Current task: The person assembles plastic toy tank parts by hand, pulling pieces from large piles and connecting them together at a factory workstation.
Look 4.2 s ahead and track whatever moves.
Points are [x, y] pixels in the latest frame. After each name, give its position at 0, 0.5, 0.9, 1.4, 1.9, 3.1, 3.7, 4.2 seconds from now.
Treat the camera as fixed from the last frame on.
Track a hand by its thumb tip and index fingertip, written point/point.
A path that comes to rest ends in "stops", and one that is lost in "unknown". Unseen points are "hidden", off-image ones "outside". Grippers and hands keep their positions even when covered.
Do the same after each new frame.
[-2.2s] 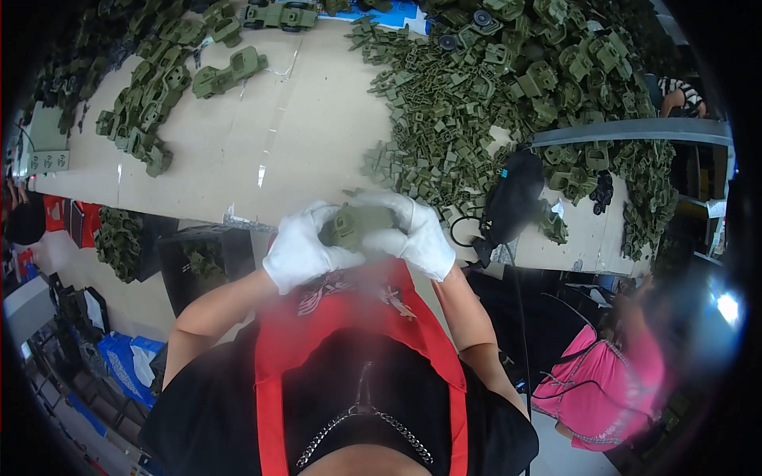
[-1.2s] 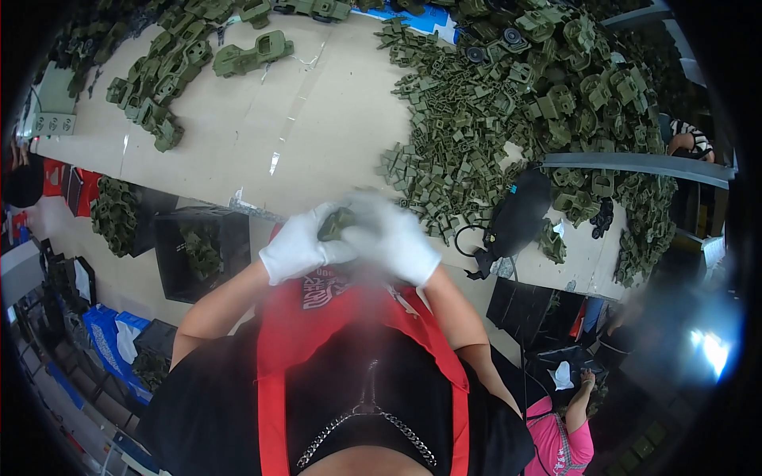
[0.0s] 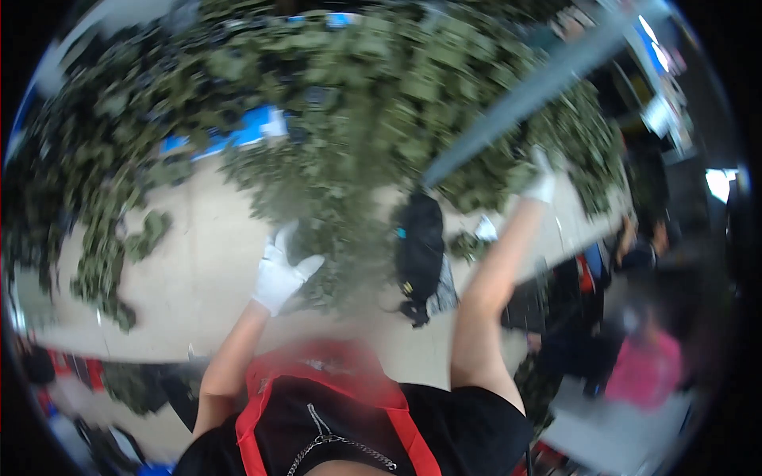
green plastic toy vehicle body: [148, 236] [147, 223] [211, 249] [234, 296] [205, 298] [221, 321] [215, 315] [216, 314]
left hand: [320, 262]/[292, 219] [173, 224]/[148, 213] [224, 264]/[236, 248] [252, 314]/[218, 267] [191, 301]/[210, 280] [249, 312]/[236, 278] [250, 307]/[229, 277] [251, 314]/[234, 290]
right hand: [541, 159]/[535, 156] [549, 151]/[547, 158] [291, 252]/[298, 213] [253, 307]/[250, 283] [245, 268]/[256, 240] [255, 282]/[268, 279] [244, 288]/[254, 283] [241, 287]/[252, 286]

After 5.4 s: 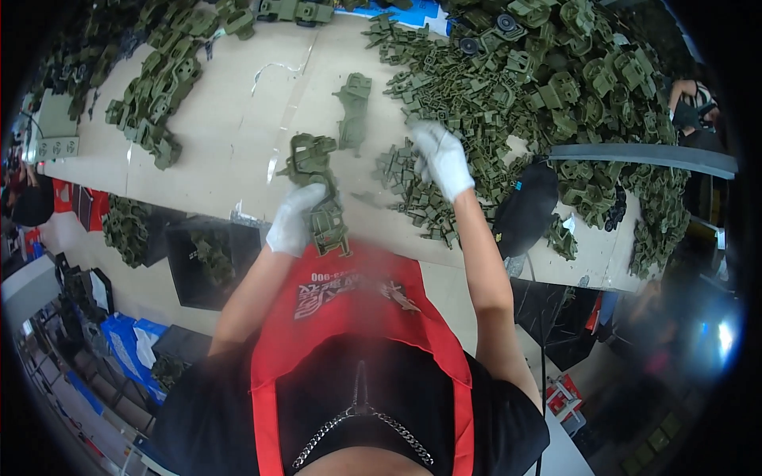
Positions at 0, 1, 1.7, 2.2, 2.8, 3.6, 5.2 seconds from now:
green plastic toy vehicle body: [318, 193] [324, 211] [316, 214] [288, 186] [299, 203] [291, 188] [338, 238]
green plastic toy half shell: [352, 111] [352, 111] [352, 111] [352, 111] [352, 111] [356, 127] hidden
left hand: [317, 188]/[324, 172] [333, 225]/[333, 206] [333, 229]/[333, 213] [278, 185]/[295, 162] [312, 209]/[307, 187] [276, 185]/[288, 164] [330, 237]/[321, 187]
right hand: [412, 140]/[408, 136] [363, 259]/[367, 245] [348, 240]/[356, 240] [359, 102]/[375, 93] [335, 223]/[341, 219] [362, 113]/[363, 101] [362, 260]/[355, 213]

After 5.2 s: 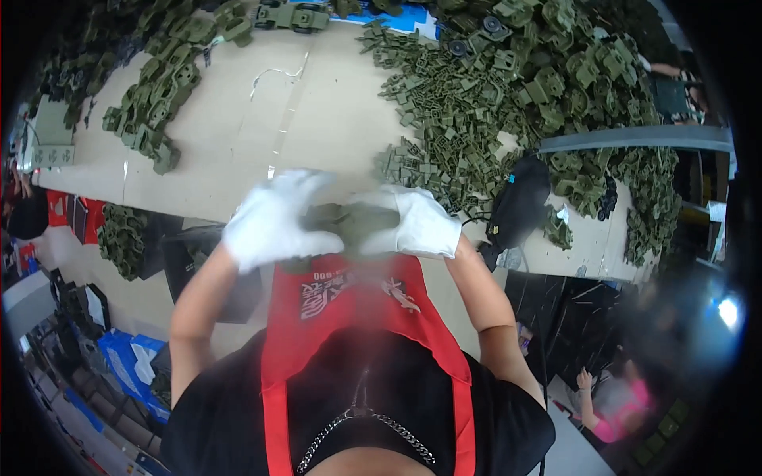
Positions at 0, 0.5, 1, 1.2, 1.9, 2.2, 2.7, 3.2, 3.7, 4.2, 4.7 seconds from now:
green plastic toy vehicle body: [343, 228] [359, 235] [354, 228] [356, 227] [359, 232] [358, 235] [367, 241] [368, 238] [369, 198] [344, 237] [344, 220]
left hand: [336, 228]/[324, 181] [353, 267]/[341, 219] [358, 255]/[334, 219] [360, 253]/[335, 215] [361, 254]/[351, 222] [364, 254]/[360, 225] [363, 269]/[356, 216] [366, 258]/[369, 214] [340, 205]/[329, 159] [344, 257]/[337, 211] [345, 238]/[340, 192]
right hand: [367, 249]/[357, 205] [369, 258]/[364, 201] [370, 241]/[371, 186] [372, 236]/[374, 180] [379, 236]/[375, 192] [377, 229]/[380, 191] [372, 255]/[374, 201] [368, 256]/[369, 212] [434, 193]/[434, 166] [348, 243]/[343, 214] [351, 227]/[353, 178]

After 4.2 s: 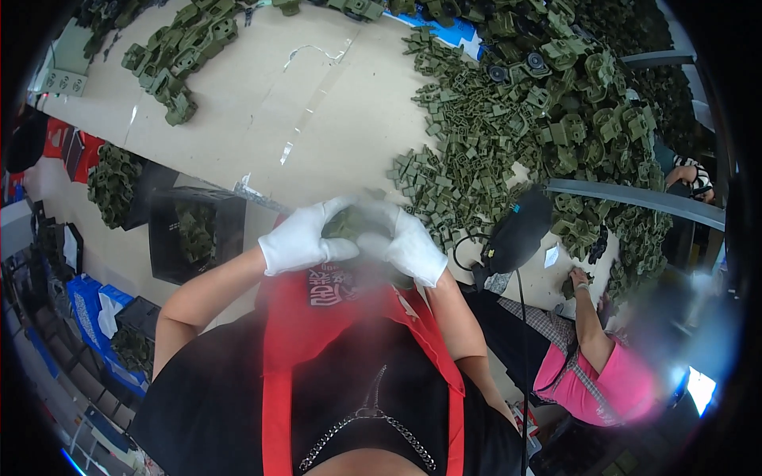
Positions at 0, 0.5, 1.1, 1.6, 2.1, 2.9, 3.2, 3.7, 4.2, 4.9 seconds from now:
green plastic toy vehicle body: [357, 231] [361, 215] [391, 205] [427, 213] hidden hidden hidden hidden hidden hidden
green plastic toy vehicle body: [166, 93] [166, 93] [166, 93] [166, 93] [166, 93] [193, 98] [312, 105] [352, 158] [339, 167] [347, 169]
left hand: [353, 251]/[354, 203] [359, 233]/[364, 185] [401, 225]/[416, 186] [417, 244]/[424, 215] [398, 167]/[387, 141] [221, 114]/[208, 105] [325, 160]/[312, 128] [316, 183]/[307, 161] [342, 190]/[327, 129] [355, 152]/[363, 132]
right hand: [361, 238]/[359, 207] [368, 222]/[378, 175] [434, 212]/[448, 171] [441, 221]/[442, 189] [579, 250]/[578, 243] [545, 167]/[552, 158] [340, 136]/[358, 102] [416, 165]/[420, 120] [346, 184]/[351, 157] [418, 136]/[424, 134]

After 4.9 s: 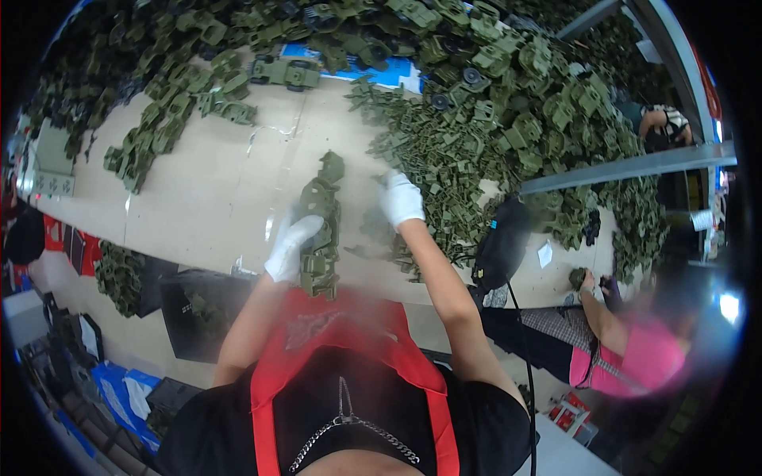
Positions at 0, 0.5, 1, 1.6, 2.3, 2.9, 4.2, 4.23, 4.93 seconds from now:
green plastic toy vehicle body: [318, 242] [334, 242] [336, 242] [331, 251] [309, 241] [309, 251] [278, 248] [277, 248] [301, 232]
green plastic toy half shell: [330, 171] [330, 171] [330, 171] [330, 171] [330, 171] [330, 171] [327, 192] [328, 187] [312, 233]
left hand: [321, 225]/[327, 202] [348, 245]/[333, 212] [353, 252]/[336, 219] [325, 241]/[334, 226] [320, 245]/[319, 229] [321, 263]/[324, 241] [239, 248]/[275, 222] [236, 252]/[275, 221] [304, 247]/[308, 205]
right hand: [383, 186]/[388, 183] [359, 226]/[366, 218] [358, 223]/[363, 221] [396, 167]/[400, 166] [350, 270]/[360, 259] [346, 285]/[343, 275] [330, 178]/[329, 168] [335, 174]/[332, 163] [332, 232]/[321, 215]

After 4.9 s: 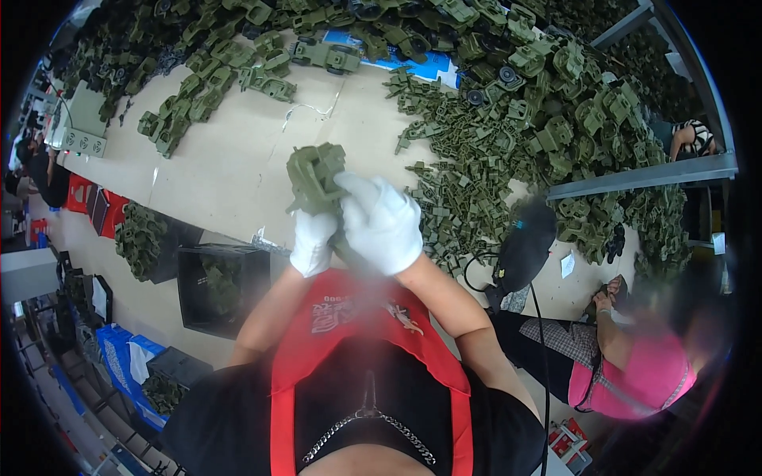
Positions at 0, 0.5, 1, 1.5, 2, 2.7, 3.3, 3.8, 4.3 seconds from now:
green plastic toy vehicle body: [324, 196] [314, 190] [366, 258] [368, 266] [370, 257] [337, 272] [360, 286] [368, 244] [592, 242]
left hand: [324, 209]/[334, 175] [328, 193]/[336, 166] [363, 285]/[358, 243] [380, 278]/[370, 258] [346, 278]/[344, 242] [339, 288]/[339, 247] [353, 291]/[352, 262] [366, 259]/[382, 211] [438, 214]/[430, 174]
right hand: [354, 199]/[345, 180] [348, 209]/[352, 181] [388, 275]/[372, 210] [379, 260]/[382, 228] [428, 252]/[423, 251] [343, 263]/[350, 243] [353, 280]/[353, 263] [358, 276]/[377, 220] [609, 240]/[602, 230]

